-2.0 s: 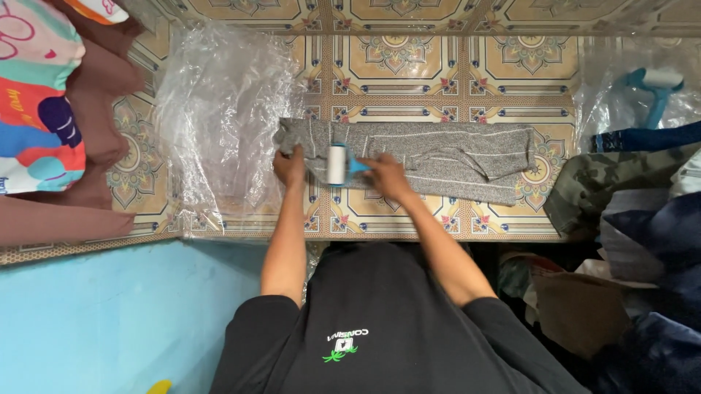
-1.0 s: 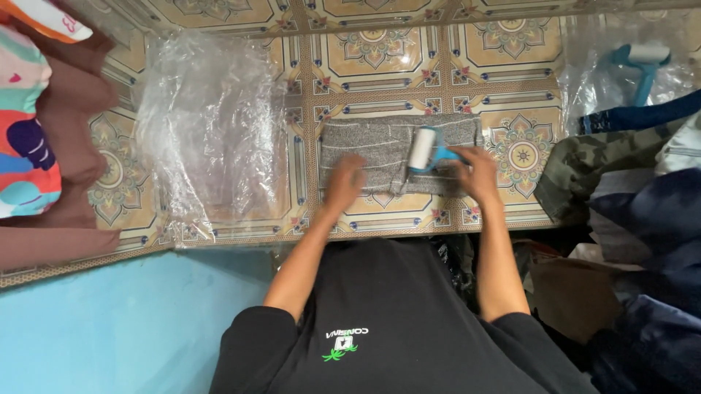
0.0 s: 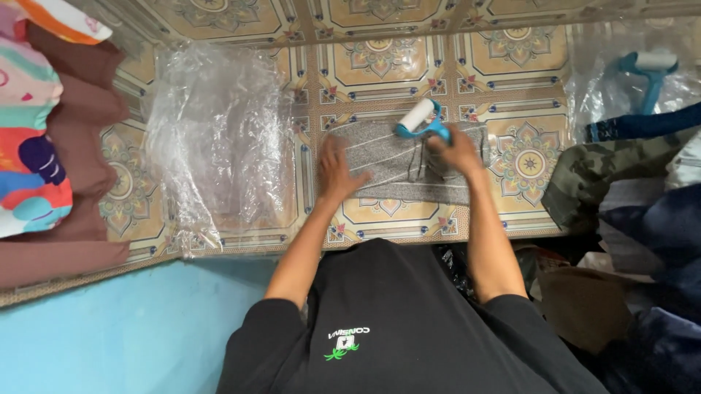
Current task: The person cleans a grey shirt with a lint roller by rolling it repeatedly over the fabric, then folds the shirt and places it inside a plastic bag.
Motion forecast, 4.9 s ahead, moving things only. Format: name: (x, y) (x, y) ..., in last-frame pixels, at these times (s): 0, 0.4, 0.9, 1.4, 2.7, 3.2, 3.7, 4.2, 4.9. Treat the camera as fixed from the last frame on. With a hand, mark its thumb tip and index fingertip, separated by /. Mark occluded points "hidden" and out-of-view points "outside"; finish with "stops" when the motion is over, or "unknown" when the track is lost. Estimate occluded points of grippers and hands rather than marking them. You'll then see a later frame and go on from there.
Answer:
grey striped shirt: (403, 162) (403, 162) (407, 164) (402, 166) (377, 153) (377, 154) (390, 150) (388, 146) (391, 154)
blue lint roller: (424, 125) (418, 139) (394, 147) (426, 147) (501, 157) stops
left hand: (372, 176)/(345, 140) (345, 172)/(349, 168) (343, 181)/(336, 176) (338, 179)/(322, 164) (317, 163)/(292, 144) (302, 151)/(297, 140) (374, 177)/(354, 140) (356, 180)/(360, 171) (360, 148)/(339, 140)
right hand: (428, 141)/(436, 133) (411, 168)/(422, 157) (402, 158)/(409, 143) (441, 156)/(441, 139) (445, 159)/(458, 153) (390, 147)/(389, 128) (435, 141)/(464, 135) (438, 143)/(446, 145) (419, 154)/(427, 129)

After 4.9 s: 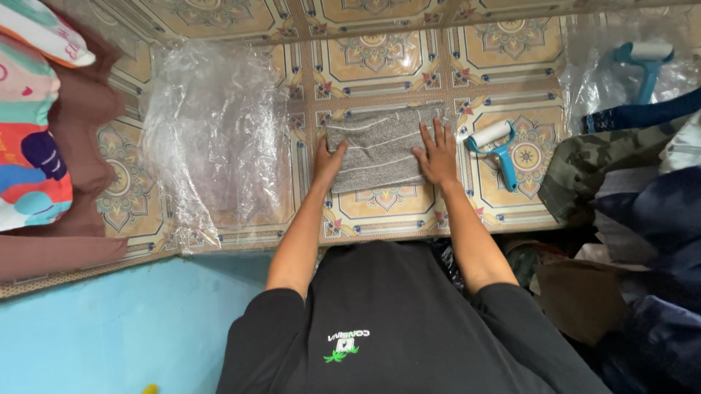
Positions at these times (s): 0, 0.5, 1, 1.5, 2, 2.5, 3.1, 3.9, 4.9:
grey striped shirt: (386, 148) (352, 72) (348, 127) (348, 133) (364, 140) (358, 148) (361, 143) stops
blue lint roller: (497, 148) (490, 144) (446, 131) (391, 124) (410, 142) (356, 67) (385, 60) (362, 128) (382, 177)
left hand: (354, 141)/(333, 134) (353, 88)/(348, 70) (367, 171)/(359, 160) (320, 125)/(302, 126) (325, 98)/(312, 90) (322, 111)/(310, 112) (325, 99)/(319, 97) (326, 118)/(319, 109) (305, 154)/(303, 143)
right hand: (413, 147)/(420, 121) (493, 166)/(502, 151) (453, 154)/(457, 143) (386, 146)/(400, 133) (405, 163)/(417, 155) (359, 94)/(367, 75) (379, 85)/(390, 74) (381, 133)/(370, 121) (409, 181)/(393, 169)

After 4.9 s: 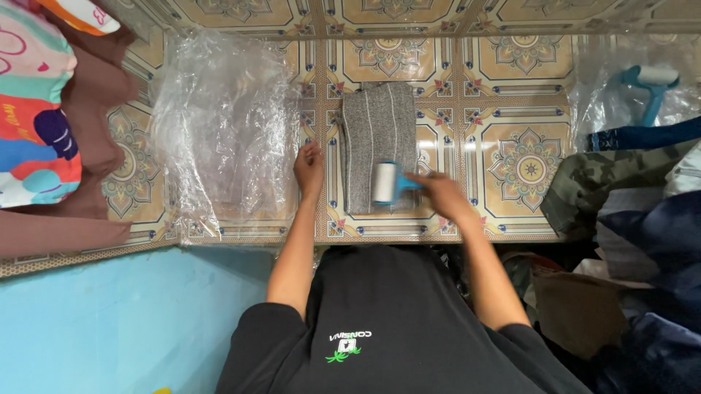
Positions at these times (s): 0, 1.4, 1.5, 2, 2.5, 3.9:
blue lint roller: (395, 183) (448, 117) (457, 127) (462, 132) stops
clear plastic bag: hidden hidden hidden hidden (218, 134) (230, 126)
left hand: (318, 154)/(316, 142) (382, 172)/(379, 147) (382, 173)/(379, 148) (339, 177)/(344, 172) (268, 175)/(258, 162) (266, 156)/(267, 159)
right hand: (421, 189)/(405, 176) (461, 135)/(464, 117) (465, 149)/(470, 132) (364, 164)/(362, 143) (298, 163)/(291, 143) (367, 161)/(377, 136)

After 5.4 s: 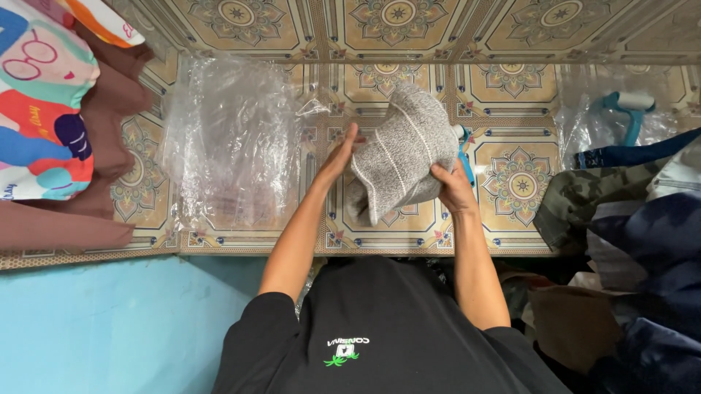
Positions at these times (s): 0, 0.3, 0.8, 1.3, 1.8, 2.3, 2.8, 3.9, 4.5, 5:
grey striped shirt: (402, 153) (397, 162) (396, 188) (396, 188) (398, 183) (389, 183) (394, 145) (400, 173) (420, 174) (398, 191)
clear plastic bag: (329, 126) (335, 125) (350, 122) (375, 130) (357, 121) (359, 128) (348, 118) (373, 135) (384, 137) (381, 143)
left hand: (356, 124)/(369, 137) (342, 147)/(346, 141) (369, 153)/(379, 148) (379, 154)/(375, 151) (329, 123)/(331, 121) (327, 128)/(328, 126) (298, 115)/(299, 113) (366, 142)/(372, 137) (351, 115)/(358, 115) (399, 157)/(411, 154)
right hand: (429, 163)/(432, 144) (423, 163)/(428, 147) (386, 157)/(392, 144) (409, 150)/(408, 139) (399, 179)/(430, 162) (395, 170)/(415, 168) (396, 164)/(405, 142) (400, 174)/(415, 154) (413, 184)/(421, 154) (397, 183)/(403, 148)

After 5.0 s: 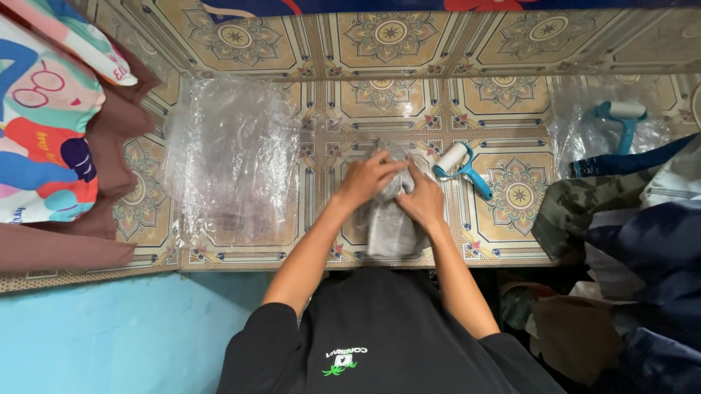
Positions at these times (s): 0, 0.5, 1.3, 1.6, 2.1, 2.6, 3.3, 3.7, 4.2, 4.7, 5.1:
grey striped shirt: (395, 205) (380, 178) (389, 182) (385, 167) (362, 158) (366, 156) (369, 159) (367, 146) (367, 155) (364, 175) (364, 175)
clear plastic bag: (378, 159) (371, 147) (381, 157) (377, 148) (363, 154) (367, 156) (369, 159) (367, 148) (367, 156) (364, 175) (364, 175)
left hand: (396, 172)/(408, 168) (414, 206)/(417, 193) (382, 207)/(358, 167) (358, 194)/(352, 173) (338, 182)/(325, 183) (373, 225)/(371, 221) (377, 207)/(376, 209) (379, 218)/(377, 214) (358, 195)/(364, 183) (339, 197)/(331, 186) (361, 189)/(348, 171)
right hand: (395, 198)/(400, 163) (380, 180)/(394, 162) (393, 167)/(423, 143) (386, 157)/(424, 129) (366, 214)/(374, 178) (381, 195)/(387, 180) (378, 208)/(367, 187) (369, 184)/(360, 163) (386, 221)/(373, 196) (390, 171)/(400, 144) (366, 205)/(374, 177)

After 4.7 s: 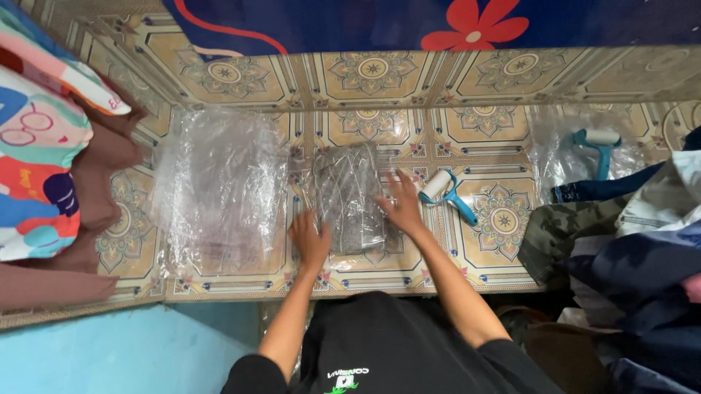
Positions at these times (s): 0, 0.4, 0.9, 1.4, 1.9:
grey striped shirt: (349, 199) (349, 199) (350, 215) (392, 273) (496, 378)
clear plastic bag: (349, 199) (349, 199) (351, 213) (395, 271) (500, 376)
left hand: (325, 223)/(317, 212) (347, 215)/(335, 198) (352, 229)/(322, 204) (393, 268)/(387, 245) (496, 367)/(499, 350)
right hand: (374, 197)/(384, 172) (352, 231)/(360, 203) (351, 232)/(388, 218) (398, 281)/(419, 280) (491, 387)/outside

